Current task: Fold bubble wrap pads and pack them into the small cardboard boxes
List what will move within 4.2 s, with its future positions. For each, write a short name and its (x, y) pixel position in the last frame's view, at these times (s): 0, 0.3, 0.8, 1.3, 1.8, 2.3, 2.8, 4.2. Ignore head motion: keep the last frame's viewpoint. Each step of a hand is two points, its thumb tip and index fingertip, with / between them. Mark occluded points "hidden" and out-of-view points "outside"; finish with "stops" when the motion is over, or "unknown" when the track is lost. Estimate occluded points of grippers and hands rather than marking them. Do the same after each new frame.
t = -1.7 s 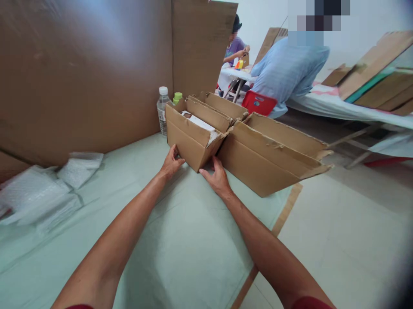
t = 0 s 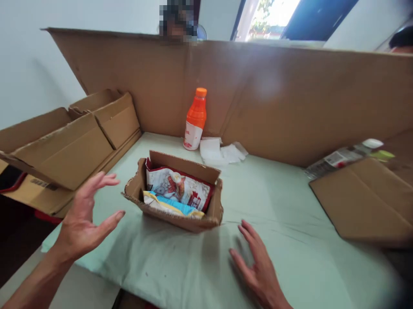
small cardboard box with white and blue snack bags: (176, 196) (175, 205) (185, 186) (177, 184) (186, 181) (192, 185) (192, 167) (192, 167)
bubble wrap sheet: (211, 153) (211, 153) (211, 153) (231, 144) (262, 217) (262, 217) (244, 209) (234, 301)
right hand: (234, 251)/(237, 227) (201, 264)/(217, 226) (239, 187)/(233, 178) (248, 145)/(242, 144) (275, 241)/(266, 233) (225, 216)/(224, 194) (249, 230)/(242, 224) outside/(262, 299)

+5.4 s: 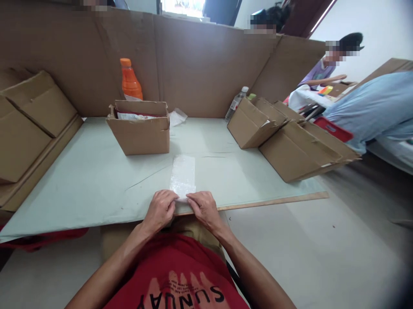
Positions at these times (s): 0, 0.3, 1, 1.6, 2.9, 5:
small cardboard box with white and blue snack bags: (141, 129) (141, 129) (141, 129) (141, 129) (146, 149) (285, 150)
bubble wrap sheet: (183, 180) (180, 188) (176, 177) (173, 184) (135, 146) hidden
left hand: (171, 202)/(180, 199) (171, 197)/(176, 189) (169, 185)/(167, 178) (171, 189)/(170, 185) (129, 170)/(136, 158) (200, 190)/(203, 187)
right hand: (190, 199)/(185, 198) (190, 207)/(186, 200) (184, 195)/(181, 188) (178, 193)/(178, 185) (148, 152)/(149, 151) (273, 176)/(295, 174)

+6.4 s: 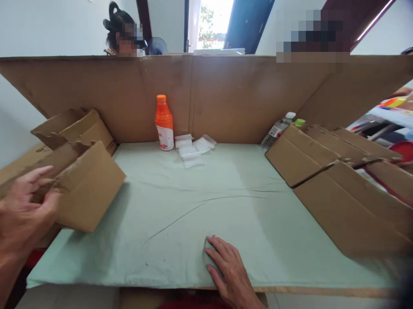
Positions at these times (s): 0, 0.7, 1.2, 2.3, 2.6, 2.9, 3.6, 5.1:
small cardboard box with red snack bags: hidden (175, 227) (183, 182) (173, 174) (175, 176) (174, 176) (175, 178) (187, 169)
bubble wrap sheet: (190, 155) (190, 155) (190, 155) (190, 155) (224, 187) (246, 178) (237, 202) (221, 233)
right hand: (212, 263)/(203, 252) (204, 277)/(214, 233) (205, 214)/(203, 191) (244, 182)/(242, 173) (230, 183)/(231, 174) (248, 171)/(250, 162) (201, 200)/(204, 181) (224, 249)/(218, 253)

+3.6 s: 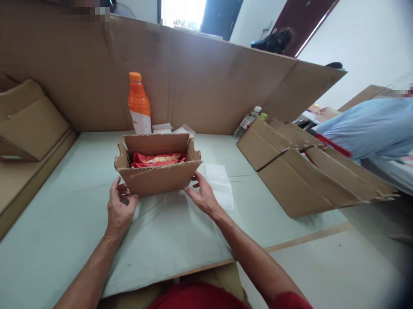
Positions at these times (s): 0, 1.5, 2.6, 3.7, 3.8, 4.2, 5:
small cardboard box with red snack bags: (158, 167) (171, 155) (171, 155) (171, 155) (171, 155) (173, 150) (168, 154)
bubble wrap sheet: (219, 185) (206, 215) (202, 212) (205, 238) (208, 239) (213, 191) (173, 157)
left hand: (137, 193)/(120, 176) (186, 258)/(202, 225) (193, 240)/(200, 216) (189, 240)/(188, 210) (193, 241)/(197, 212) (153, 163)/(161, 143) (150, 179)/(158, 169)
right hand: (186, 187)/(188, 168) (209, 230)/(203, 234) (213, 232)/(203, 225) (208, 238)/(202, 221) (210, 240)/(203, 224) (223, 190)/(221, 187) (183, 158)/(178, 160)

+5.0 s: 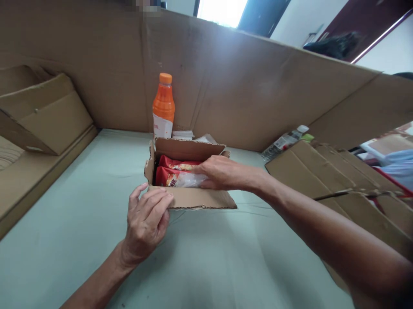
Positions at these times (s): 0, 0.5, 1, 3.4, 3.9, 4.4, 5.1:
small cardboard box with red snack bags: (188, 176) (184, 171) (179, 166) (285, 173) stops
small cardboard box with red and white snack packets: (44, 113) (44, 113) hidden (42, 107) (98, 154) (148, 215) (167, 178)
left hand: (162, 205)/(174, 198) (150, 201)/(139, 178) (164, 183)/(154, 167) (46, 97)/(23, 79) (67, 153)/(72, 153) unknown
right hand: (204, 182)/(199, 183) (214, 177)/(199, 171) (210, 190)/(212, 174) unknown

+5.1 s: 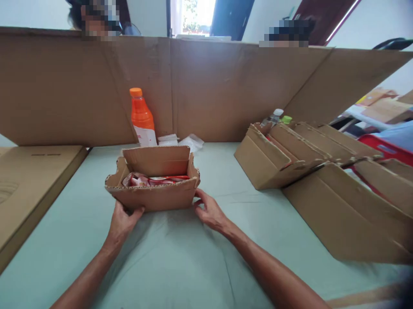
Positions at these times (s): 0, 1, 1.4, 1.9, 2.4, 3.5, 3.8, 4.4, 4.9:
bubble wrap sheet: (190, 144) (216, 213) (217, 216) (217, 216) (217, 216) (217, 216) (216, 208) (212, 239) (204, 237)
bubble wrap sheet: (194, 142) (218, 190) (218, 195) (225, 176) (194, 140) (192, 151) (191, 154) stops
left hand: (144, 205)/(132, 193) (143, 208)/(130, 199) (141, 209)/(130, 199) (141, 209)/(129, 200) (141, 209)/(130, 200) (141, 207)/(131, 196) (138, 207)/(128, 194) (206, 268)/(204, 237) (202, 263)/(196, 234)
right hand: (196, 205)/(187, 189) (234, 233)/(230, 231) (234, 217)/(226, 211) (237, 174)/(233, 176) (200, 137)/(197, 139) (217, 213)/(210, 202) (224, 250)/(213, 234) (223, 261)/(216, 264) (217, 272)/(208, 266)

